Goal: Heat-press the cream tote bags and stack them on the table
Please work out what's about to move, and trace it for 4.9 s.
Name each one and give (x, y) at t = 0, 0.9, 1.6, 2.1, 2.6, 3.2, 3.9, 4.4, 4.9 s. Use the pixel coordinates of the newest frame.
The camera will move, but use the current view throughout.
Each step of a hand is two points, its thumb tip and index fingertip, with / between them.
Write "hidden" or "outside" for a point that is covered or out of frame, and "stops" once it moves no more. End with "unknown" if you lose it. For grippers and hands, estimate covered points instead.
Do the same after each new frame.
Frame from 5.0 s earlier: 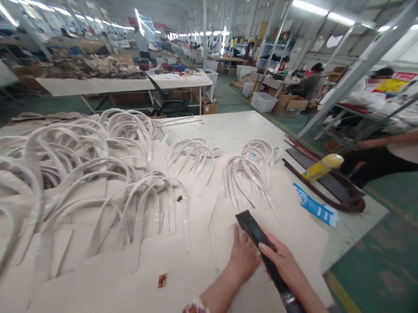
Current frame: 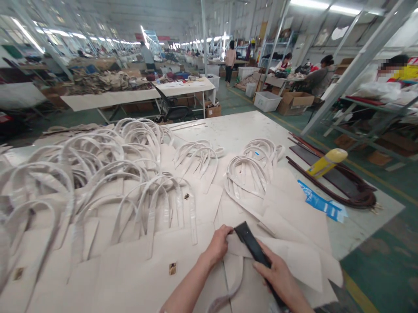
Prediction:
black handheld nozzle tool with hose: (256, 250) (320, 260) hidden hidden (310, 275) (269, 249) (260, 243) (238, 239) (243, 238)
cream tote bag with gold clasp: (265, 270) (172, 270) (178, 260) stops
cream tote bag with gold clasp: (297, 222) (297, 222) (310, 237) (325, 249) (290, 253) (280, 256) (275, 248) (268, 248) (273, 251)
left hand: (219, 245)/(230, 235) (102, 235)/(108, 234) (269, 225)/(263, 211) (267, 226)/(270, 225) (254, 225)/(241, 212) (230, 231)/(229, 223) (225, 229)/(223, 222) (225, 230)/(225, 224) (224, 229)/(223, 222)
right hand: (254, 266)/(250, 242) (315, 270)/(317, 256) unknown

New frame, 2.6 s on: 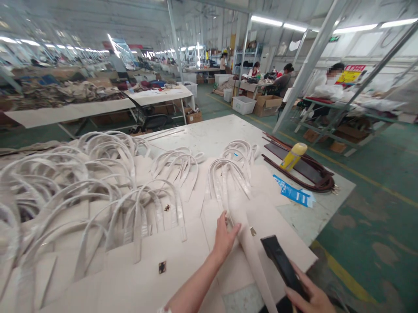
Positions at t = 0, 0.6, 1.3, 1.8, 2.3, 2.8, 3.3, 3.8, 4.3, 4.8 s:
black handheld nozzle tool with hose: (282, 265) (247, 247) (239, 244) (218, 244) (222, 242) (230, 238) (232, 248) (234, 246) (246, 238) (266, 232)
cream tote bag with gold clasp: (265, 248) (257, 253) (252, 245) (246, 247) (250, 248) (252, 246) (255, 249) (256, 251) (259, 249) (253, 241)
left hand: (232, 227)/(221, 215) (212, 237)/(211, 229) (207, 236)/(206, 229) (206, 237)/(207, 231) (206, 236)/(205, 229) (205, 239)/(209, 237) (204, 247)/(212, 238) (205, 246)/(212, 241) (208, 248)/(212, 236) (225, 235)/(231, 223)
right hand: (279, 290)/(275, 264) (243, 258)/(242, 240) (236, 253)/(235, 235) (213, 251)/(212, 233) (218, 249)/(217, 231) (224, 247)/(226, 230) (227, 261)/(228, 242) (228, 255)/(230, 238) (239, 243)/(242, 229) (264, 236)/(265, 226)

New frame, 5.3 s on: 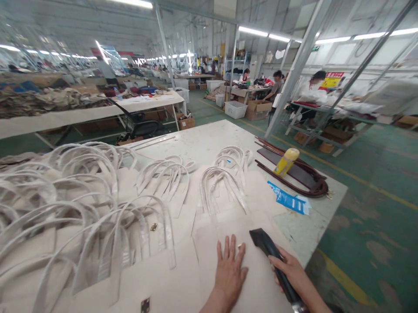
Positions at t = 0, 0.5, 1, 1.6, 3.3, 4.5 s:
black handheld nozzle tool with hose: (272, 254) (286, 238) (287, 224) outside hidden (227, 267)
cream tote bag with gold clasp: (242, 270) (245, 268) (248, 267) (240, 256) (234, 264) (250, 276)
right hand: (266, 256)/(265, 245) (276, 235)/(277, 227) (275, 217)/(274, 212) outside unknown

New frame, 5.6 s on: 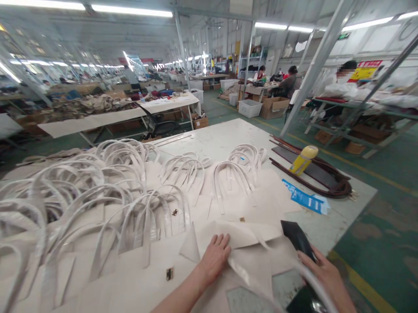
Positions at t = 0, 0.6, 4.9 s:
black handheld nozzle tool with hose: (302, 246) (270, 254) hidden
cream tote bag with gold clasp: (235, 252) (234, 255) (185, 306)
left hand: (223, 254)/(224, 256) (216, 267)/(228, 249) (131, 307)/(131, 296)
right hand: (295, 255)/(299, 243) (264, 261)/(264, 246) unknown

